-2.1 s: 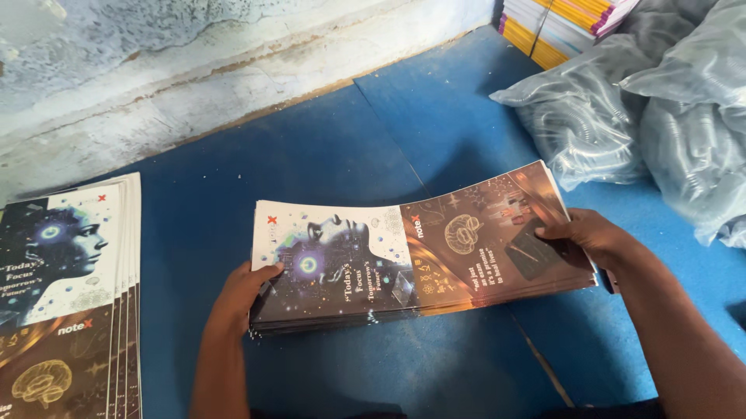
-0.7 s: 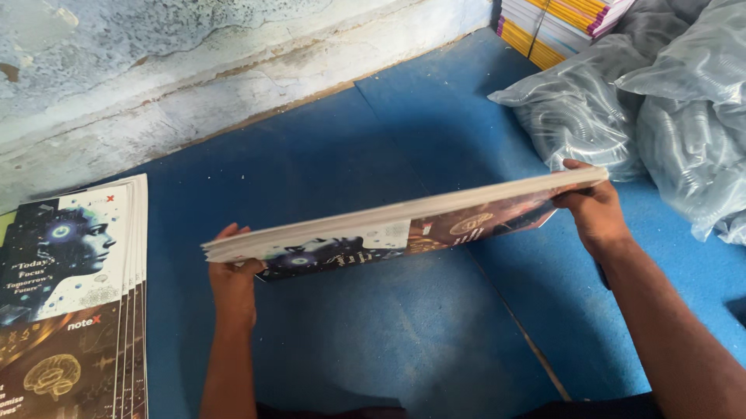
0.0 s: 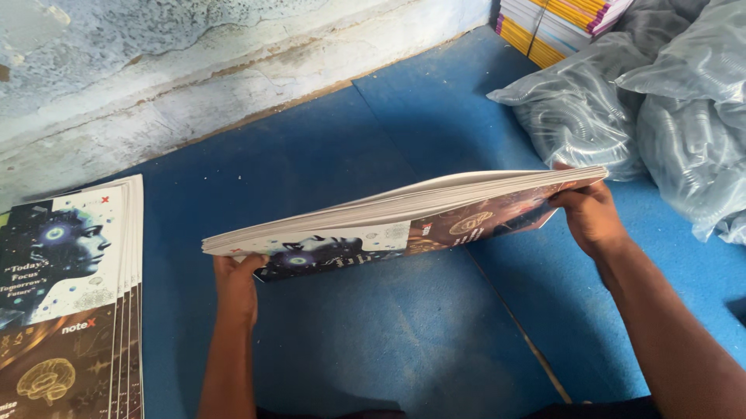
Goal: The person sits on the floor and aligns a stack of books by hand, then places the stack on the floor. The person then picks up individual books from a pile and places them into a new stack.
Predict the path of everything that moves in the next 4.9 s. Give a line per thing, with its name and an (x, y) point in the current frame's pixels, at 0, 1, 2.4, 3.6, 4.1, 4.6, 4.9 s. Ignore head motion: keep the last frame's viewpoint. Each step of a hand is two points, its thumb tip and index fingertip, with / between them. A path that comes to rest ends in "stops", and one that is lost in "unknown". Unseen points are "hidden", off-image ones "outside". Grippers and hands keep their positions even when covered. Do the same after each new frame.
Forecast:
stack of long noteX books: (408, 230) (405, 228) (411, 227) (505, 136) (708, 149) outside outside
left hand: (264, 256)/(244, 231) (259, 255)/(247, 244) (271, 253)/(259, 242) (453, 146)/(438, 132) (648, 126)/(589, 120) outside outside
right hand: (556, 200)/(554, 168) (546, 185)/(607, 122) (417, 224)/(410, 199) (555, 142)/(546, 134) outside outside outside

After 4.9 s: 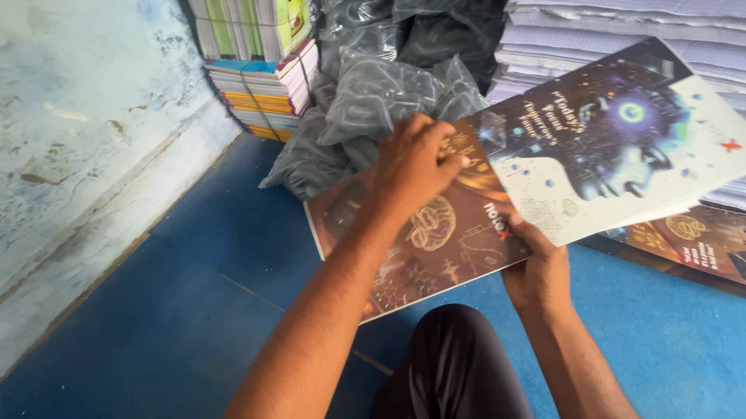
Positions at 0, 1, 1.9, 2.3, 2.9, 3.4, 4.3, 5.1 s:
stack of long noteX books: (495, 180) (678, 207) (636, 195) (615, 212) (609, 212) (617, 213) (622, 212) (627, 213)
left hand: (465, 163)/(451, 134) (535, 225)/(518, 223) (533, 253)/(519, 243) (537, 247)/(512, 228) (526, 254)/(500, 218) (518, 248)/(493, 205) (516, 263)/(506, 227) (417, 242)/(407, 223)
right hand: (515, 219)/(518, 196) (668, 222)/(665, 216) (633, 205)/(629, 200) (609, 224)/(607, 223) (603, 232)/(596, 233) (615, 235)/(607, 234) (613, 233)/(591, 258) (480, 185)/(471, 192)

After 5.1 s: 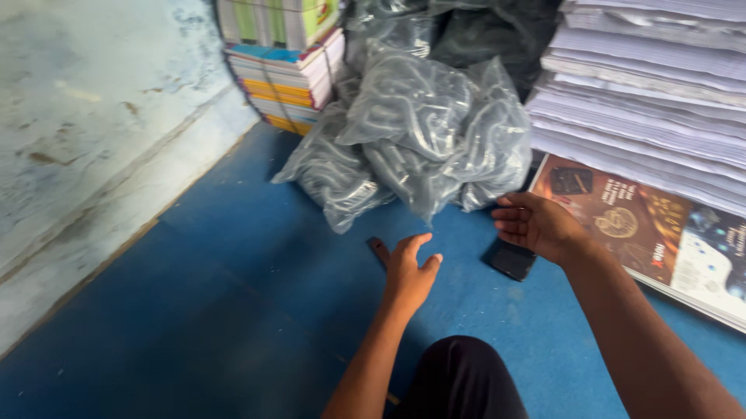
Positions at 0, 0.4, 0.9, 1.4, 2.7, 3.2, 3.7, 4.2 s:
left hand: (440, 254)/(430, 233) (344, 301)/(325, 271) (251, 359)/(233, 335) (143, 410)/(132, 394) outside outside outside outside
right hand: (511, 196)/(501, 203) (403, 217)/(394, 218) (327, 279)/(327, 280) (320, 302)/(326, 290) (334, 313)/(343, 294) (341, 311)/(351, 293) (343, 314)/(354, 294) (355, 310)/(362, 290)

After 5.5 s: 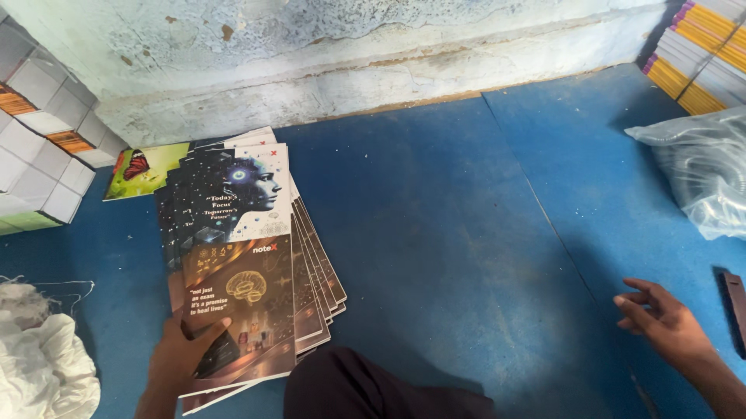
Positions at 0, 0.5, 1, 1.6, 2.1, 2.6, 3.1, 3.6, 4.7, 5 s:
long noteX book with face and brain cover: (237, 242) (256, 219) (318, 209) (401, 223) (450, 216) (491, 239) (504, 238) (512, 230) (524, 229) (526, 229)
long noteX book with face and brain cover: hidden hidden (254, 256) (254, 256) (254, 256) (254, 256) (254, 256) (254, 256) (246, 240) (248, 238)
left hand: (226, 325)/(186, 311) (211, 278)/(221, 278) (337, 238)/(334, 235) (422, 233)/(401, 207) (492, 262)/(469, 221) (518, 285)/(502, 250) (478, 305)/(456, 273) (352, 287)/(336, 280) (241, 325)/(195, 311) (234, 325)/(196, 322)
right hand: (618, 301)/(632, 285) (625, 300)/(630, 278) (626, 293)/(629, 268) (561, 252)/(555, 226) (516, 240)/(508, 217) (487, 239)/(506, 211) (530, 240)/(532, 226) (539, 232)/(545, 223) (554, 236)/(564, 221) (554, 237)/(564, 223)

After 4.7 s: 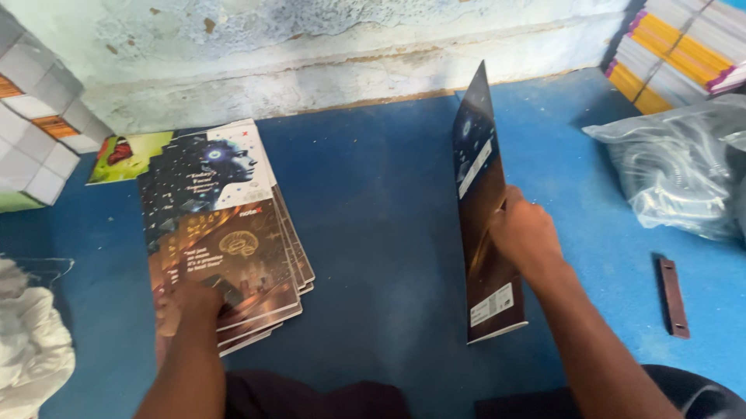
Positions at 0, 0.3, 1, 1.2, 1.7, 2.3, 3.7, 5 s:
long noteX book with face and brain cover: (225, 208) (227, 207) (248, 201) (263, 198) (389, 200) (471, 206) stops
long noteX book with face and brain cover: hidden hidden hidden (236, 223) (236, 223) (236, 223) (236, 223) (312, 195)
left hand: (220, 292)/(176, 278) (214, 292)/(177, 288) (239, 257)/(225, 237) (261, 243)/(239, 206) (368, 260)/(350, 211) (461, 262)/(450, 220) (233, 296)/(189, 292) (291, 243)/(278, 207)
right hand: (499, 211)/(510, 198) (499, 211)/(509, 200) (491, 208)/(501, 192) (489, 205)/(499, 182) (482, 206)/(493, 182) (478, 206)/(490, 187) (475, 217)/(490, 182) (472, 219)/(489, 182)

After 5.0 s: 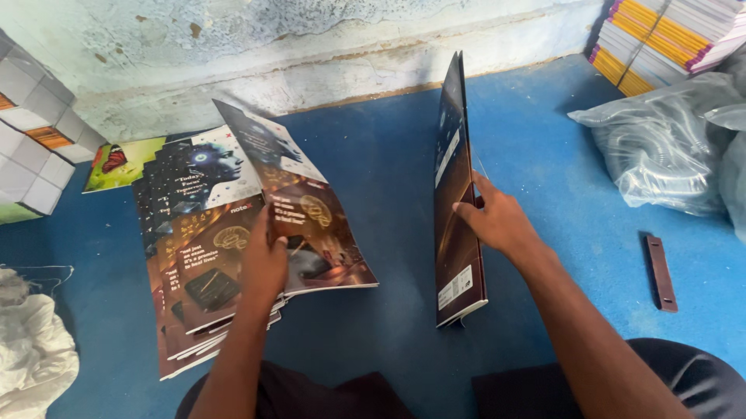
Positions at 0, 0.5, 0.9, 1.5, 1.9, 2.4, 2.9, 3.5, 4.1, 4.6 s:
long noteX book with face and brain cover: (450, 192) (450, 187) (451, 185) (457, 183) (460, 184) stops
long noteX book with face and brain cover: (291, 186) (383, 179) (439, 183) (453, 184) (451, 188) stops
long noteX book with face and brain cover: (216, 209) (216, 209) (216, 209) (216, 209) (216, 209) (216, 209) (216, 209) (231, 207) (285, 175) (394, 173)
left hand: (281, 239)/(266, 205) (369, 225)/(363, 179) (411, 235)/(411, 189) (460, 242)/(456, 199) (373, 236)/(364, 223) (233, 272)/(223, 261) (231, 299)/(197, 294) (230, 274)/(207, 256) (263, 259)/(253, 214) (354, 254)/(349, 202)
right hand: (458, 206)/(473, 168) (456, 204)/(470, 169) (454, 203)/(468, 168) (461, 189)/(471, 171) (468, 189)/(477, 173) stops

